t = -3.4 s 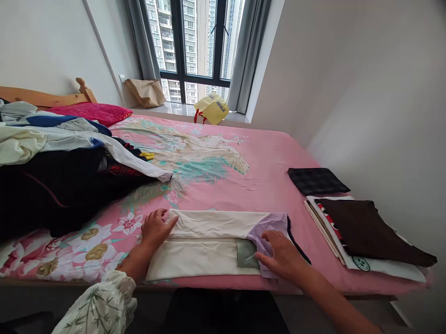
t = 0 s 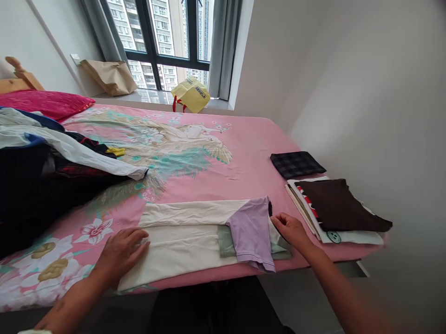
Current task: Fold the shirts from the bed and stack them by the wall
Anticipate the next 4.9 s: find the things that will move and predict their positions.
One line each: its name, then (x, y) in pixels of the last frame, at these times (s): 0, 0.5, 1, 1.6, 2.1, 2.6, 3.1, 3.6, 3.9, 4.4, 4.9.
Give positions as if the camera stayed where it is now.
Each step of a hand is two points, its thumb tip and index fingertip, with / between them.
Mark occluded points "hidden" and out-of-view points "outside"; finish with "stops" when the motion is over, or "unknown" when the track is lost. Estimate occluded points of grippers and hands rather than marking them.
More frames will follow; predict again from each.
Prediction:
cream T-shirt with purple and green sleeves: (208, 239) (207, 239) (207, 228) (205, 232) (206, 228) (207, 226) (206, 225) (208, 226) (215, 228) (210, 226) (210, 228)
left hand: (147, 241)/(147, 237) (165, 262)/(167, 248) (158, 256)/(160, 243) (139, 252)/(138, 257) (137, 248)/(131, 234) (171, 278)/(172, 250) (184, 277)/(188, 252) (226, 228)/(235, 225) (235, 202)/(237, 200) (239, 237)/(240, 234) (200, 271)/(206, 251)
right hand: (272, 218)/(275, 225) (263, 249)/(264, 251) (240, 226)/(242, 216) (244, 214)/(246, 218) (257, 216)/(259, 211) (285, 250)/(281, 238) (288, 246)/(285, 237) (287, 248)/(282, 234) (289, 247)/(284, 237) (288, 242)/(291, 246) (260, 259)/(249, 244)

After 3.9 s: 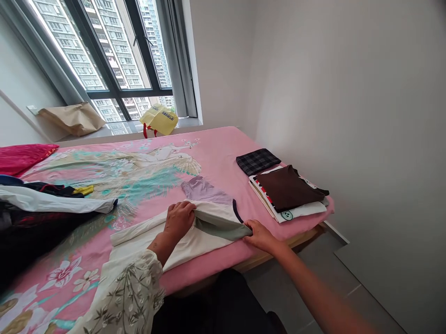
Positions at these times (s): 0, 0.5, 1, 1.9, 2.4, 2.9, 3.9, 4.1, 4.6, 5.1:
cream T-shirt with purple and green sleeves: (181, 239) (176, 238) (176, 241) (179, 240) (178, 241) (175, 246) (184, 243) (185, 241) (177, 248) (175, 248)
left hand: (191, 211)/(196, 209) (199, 241)/(201, 238) (169, 283)/(174, 263) (127, 287)/(126, 267) (101, 299)/(118, 282) (125, 300)/(144, 276) (201, 209)/(205, 206) (195, 214)/(202, 212) (181, 258)/(176, 246) (184, 263)/(182, 250)
right hand: (247, 238)/(243, 230) (246, 233)/(250, 236) (217, 255)/(208, 244) (236, 250)/(231, 234) (247, 234)/(237, 232) (238, 254)/(226, 241) (198, 276)/(195, 254) (196, 271)/(193, 248) (203, 271)/(202, 253) (223, 273)/(221, 254)

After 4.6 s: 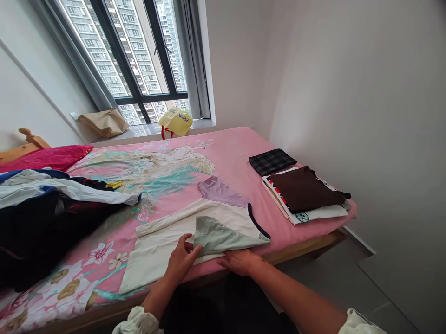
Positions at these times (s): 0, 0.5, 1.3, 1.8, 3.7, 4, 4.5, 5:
left hand: (198, 247)/(193, 237) (200, 252)/(198, 241) (204, 248)/(213, 238) (211, 239)/(220, 230) (147, 235)/(146, 228) (143, 233)/(142, 234) (131, 258)/(139, 254) (159, 240)/(170, 230)
right hand: (218, 261)/(217, 245) (237, 265)/(234, 248) (234, 257)/(230, 239) (229, 245)/(222, 236) (212, 183)/(213, 183) (217, 179)/(219, 171) (251, 246)/(243, 242) (217, 220)/(213, 219)

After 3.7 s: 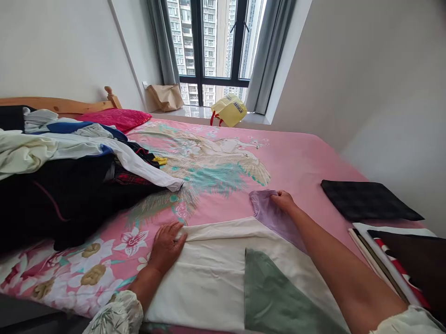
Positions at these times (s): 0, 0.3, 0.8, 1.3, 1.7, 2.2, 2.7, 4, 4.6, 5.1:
cream T-shirt with purple and green sleeves: (233, 271) (243, 281) (240, 284) (243, 286) (241, 283) (241, 282) (241, 278) (243, 279) (249, 290) (244, 280)
left hand: (184, 235)/(184, 224) (181, 234)/(180, 233) (163, 264)/(172, 263) (198, 254)/(212, 245) (178, 254)/(180, 240) (167, 278)/(172, 261) (165, 274)/(158, 269) (158, 315)/(153, 310) (183, 296)/(191, 283) (183, 260)/(189, 260)
right hand: (272, 197)/(273, 197) (304, 206)/(306, 192) outside (304, 283)/(289, 271) (317, 278)/(309, 260) outside/(354, 332) outside unknown

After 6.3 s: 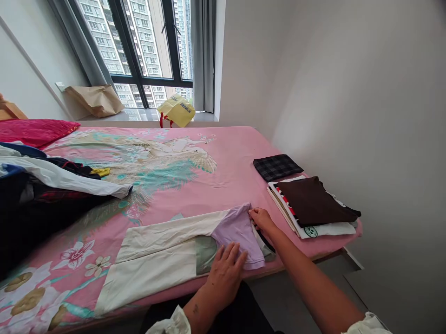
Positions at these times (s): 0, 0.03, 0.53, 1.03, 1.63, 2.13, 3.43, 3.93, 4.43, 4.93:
left hand: (240, 277)/(250, 258) (240, 273)/(249, 258) (225, 232)/(227, 229) (233, 264)/(242, 260) (241, 272)/(245, 264) (220, 239)/(213, 237) (213, 261)/(207, 244) (208, 231)/(207, 222) (221, 247)/(226, 237) (221, 255)/(214, 229)

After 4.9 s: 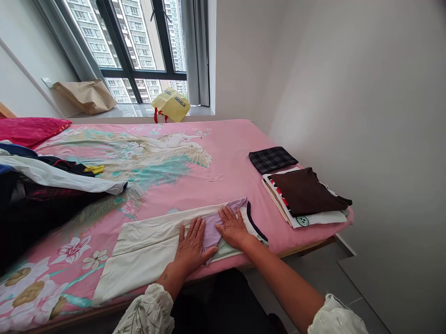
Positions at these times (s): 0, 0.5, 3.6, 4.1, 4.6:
cream T-shirt with purple and green sleeves: (181, 245) (181, 245) hidden (190, 241) hidden
right hand: (216, 223)/(217, 210) (204, 236)/(208, 220) (189, 245)/(196, 226) (230, 309)/(227, 286) (230, 295)/(230, 273)

